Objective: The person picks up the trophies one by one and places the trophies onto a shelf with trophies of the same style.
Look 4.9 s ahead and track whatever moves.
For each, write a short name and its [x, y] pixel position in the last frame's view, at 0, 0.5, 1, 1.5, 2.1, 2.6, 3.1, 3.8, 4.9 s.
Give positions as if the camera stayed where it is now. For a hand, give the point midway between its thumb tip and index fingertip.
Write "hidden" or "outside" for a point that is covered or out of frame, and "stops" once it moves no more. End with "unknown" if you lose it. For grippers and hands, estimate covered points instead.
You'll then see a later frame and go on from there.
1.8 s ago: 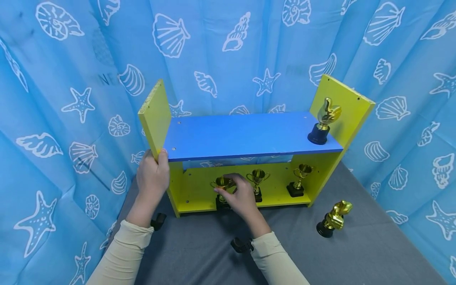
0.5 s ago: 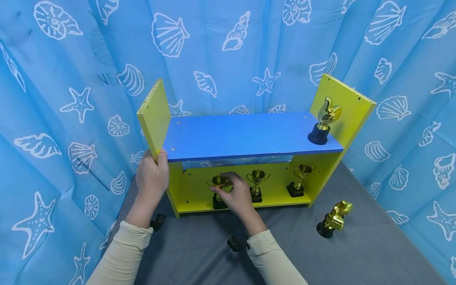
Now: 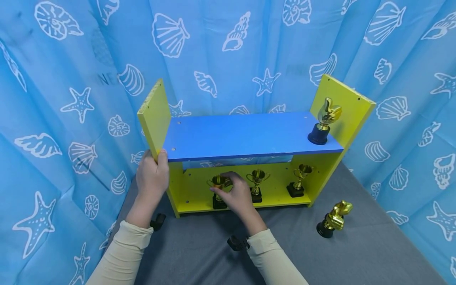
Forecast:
left hand: [166, 158] [166, 158] [166, 158] [166, 158] [166, 158] [165, 158] [166, 155] [165, 138] [166, 139]
right hand: [220, 182] [219, 181] [221, 181] [226, 179] [232, 180] [246, 184] [268, 185] [291, 186] [298, 190]

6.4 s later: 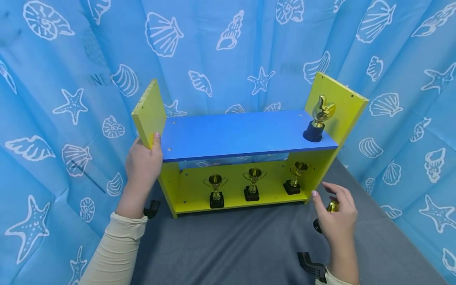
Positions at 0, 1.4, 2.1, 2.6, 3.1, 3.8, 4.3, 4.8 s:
right hand: [323, 188] [331, 197] [331, 199] [332, 200] [335, 201] [337, 205] stops

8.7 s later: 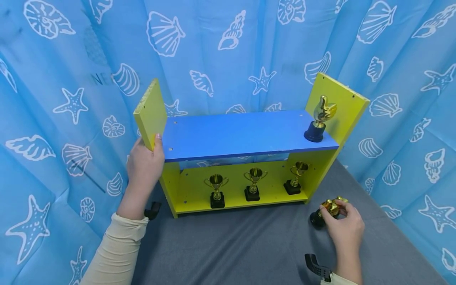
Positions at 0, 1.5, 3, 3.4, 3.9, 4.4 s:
gold thumbs-up trophy with round black base: [323, 214] [326, 207] [326, 199] stops
right hand: [334, 204] [336, 196] [337, 187] stops

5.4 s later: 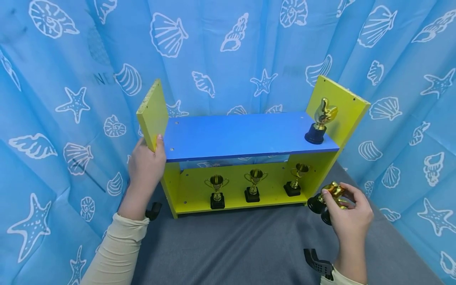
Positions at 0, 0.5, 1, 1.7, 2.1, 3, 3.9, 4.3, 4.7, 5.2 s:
gold thumbs-up trophy with round black base: [324, 198] [325, 196] [325, 194] [327, 193] [327, 192] [325, 191] [324, 190] stops
right hand: [337, 187] [338, 185] [338, 184] [340, 182] [340, 181] [338, 180] [337, 179] stops

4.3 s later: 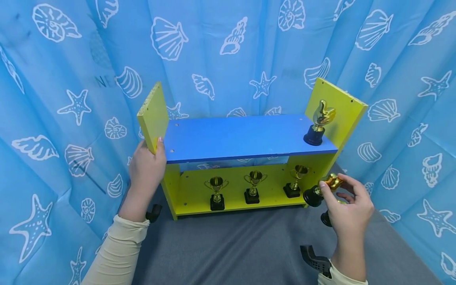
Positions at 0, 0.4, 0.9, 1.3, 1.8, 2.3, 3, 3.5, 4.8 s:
right hand: [334, 179] [334, 178] [333, 177] [332, 177] [331, 175] [330, 175] [328, 175] [327, 174] [326, 172]

